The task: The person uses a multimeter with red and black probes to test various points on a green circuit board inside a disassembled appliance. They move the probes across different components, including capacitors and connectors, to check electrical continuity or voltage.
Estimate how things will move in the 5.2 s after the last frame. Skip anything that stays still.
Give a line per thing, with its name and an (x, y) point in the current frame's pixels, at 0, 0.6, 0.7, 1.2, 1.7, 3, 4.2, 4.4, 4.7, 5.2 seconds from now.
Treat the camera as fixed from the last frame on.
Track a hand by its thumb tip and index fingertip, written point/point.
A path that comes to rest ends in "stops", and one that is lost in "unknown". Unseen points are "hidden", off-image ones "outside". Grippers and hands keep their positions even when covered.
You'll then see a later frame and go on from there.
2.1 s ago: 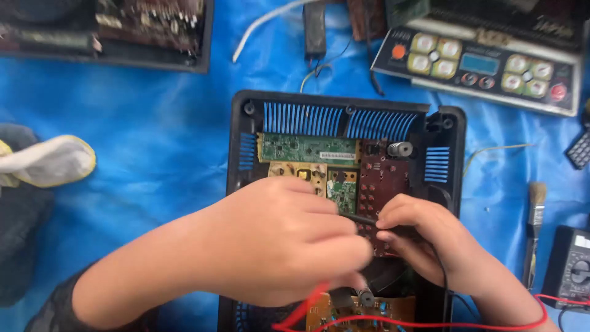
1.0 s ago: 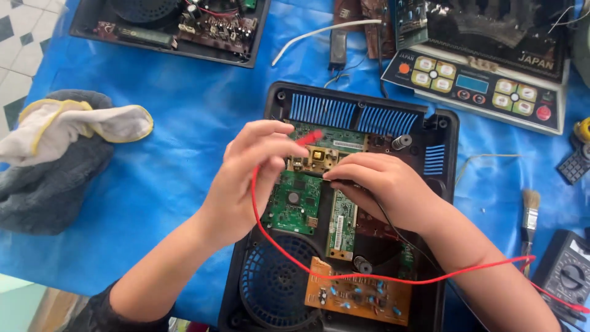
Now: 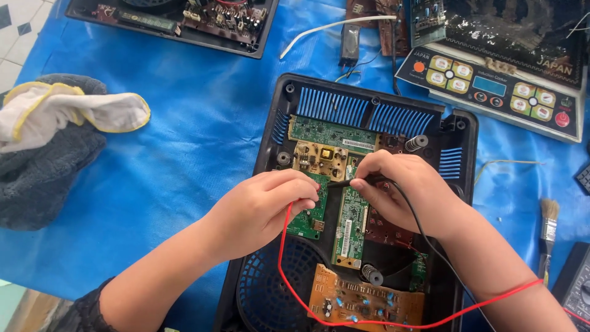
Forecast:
red multimeter probe with lead: (291, 205) (317, 190) (290, 209) (291, 212) (289, 210) (315, 182) (310, 197) stops
left hand: (307, 200)/(312, 199) (308, 207)/(314, 198) (309, 204)/(314, 197) (310, 202)/(308, 198) (310, 200)/(308, 198) (311, 212)/(316, 205) (313, 211)/(313, 208) (315, 212)/(310, 208) (311, 206)/(313, 210) (311, 207)/(312, 210)

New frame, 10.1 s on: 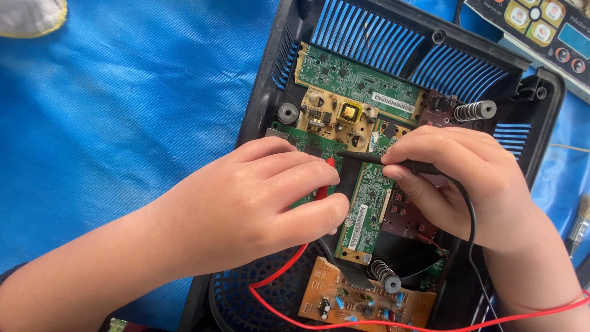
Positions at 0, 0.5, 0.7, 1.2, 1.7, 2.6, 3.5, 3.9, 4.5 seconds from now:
red multimeter probe with lead: (322, 192) (321, 192) (321, 191) (321, 192) (322, 192) (321, 192) (327, 161) (299, 237) (308, 231)
black multimeter probe with lead: (377, 159) (379, 153) (380, 152) (377, 160) (378, 157) (380, 151) (378, 163) (377, 169) (352, 204)
left hand: (323, 196)/(329, 205) (323, 197)/(327, 206) (322, 195)/(328, 207) (324, 197)/(327, 207) (326, 199)/(327, 207) (325, 198)/(327, 206) (324, 195)/(327, 198) (325, 202)/(330, 202) (334, 209)/(315, 194)
right hand: (386, 171)/(389, 159) (390, 164)/(393, 153) (390, 164)/(393, 153) (387, 171)/(389, 160) (387, 167)/(393, 156) (390, 163)/(394, 152) (388, 171)/(391, 160) (388, 177)/(393, 168) (374, 235)/(368, 209)

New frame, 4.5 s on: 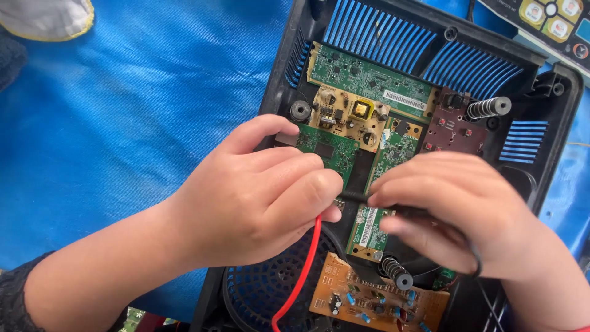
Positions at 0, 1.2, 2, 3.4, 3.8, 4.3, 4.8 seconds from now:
red multimeter probe with lead: (318, 222) (323, 239) (328, 243) (326, 244) (326, 248) (327, 250) (329, 254)
left hand: (344, 201)/(326, 187) (337, 207)/(323, 209) (348, 212)/(320, 210) (340, 204)/(312, 216) (330, 199)/(305, 217) stops
right hand: (383, 228)/(377, 203) (382, 210)/(370, 181) (373, 213)/(371, 181) (375, 210)/(373, 179) (374, 213)/(367, 181) stops

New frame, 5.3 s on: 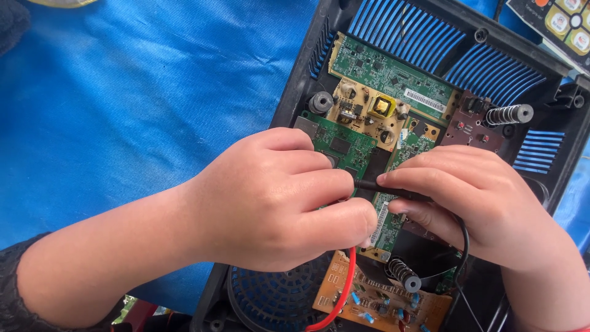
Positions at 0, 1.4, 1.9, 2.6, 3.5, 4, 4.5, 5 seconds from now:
black multimeter probe with lead: (380, 187) (365, 190) (364, 189) (365, 189) (388, 183) (405, 200) (404, 211) (402, 209)
left hand: (358, 194)/(331, 218) (366, 200)/(340, 213) (369, 203)/(343, 211) (368, 203)/(341, 211) (362, 198)/(332, 214) (357, 196)/(337, 214) (361, 198)/(338, 216) (357, 196)/(335, 216)
right hand: (393, 210)/(386, 179) (389, 218)/(376, 187) (389, 217)/(377, 183) (391, 215)/(379, 182) (404, 213)/(401, 179) (430, 228)/(419, 190) (415, 231)/(411, 202) (412, 227)/(407, 202)

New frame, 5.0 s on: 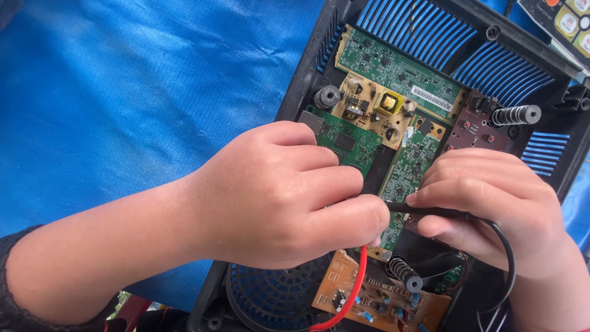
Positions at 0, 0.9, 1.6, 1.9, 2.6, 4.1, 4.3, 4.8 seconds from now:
red multimeter probe with lead: (363, 251) (363, 249) (364, 251) (361, 261) (362, 259) (358, 253) (357, 243) (350, 255)
black multimeter probe with lead: (409, 208) (406, 206) (410, 199) (396, 186) (391, 189) (387, 198) (392, 201) (431, 249)
left hand: (366, 194)/(343, 214) (366, 192)/(343, 212) (372, 198)/(349, 214) (391, 222)/(341, 218) (383, 236)/(351, 218) (379, 239)/(349, 222) (365, 231)/(361, 224) (371, 226)/(347, 217)
right hand: (420, 228)/(414, 201) (418, 225)/(411, 200) (427, 222)/(415, 192) (417, 209)/(408, 188) (416, 211)/(404, 190) (408, 219)/(404, 200) (418, 224)/(403, 203) (382, 227)/(359, 197)

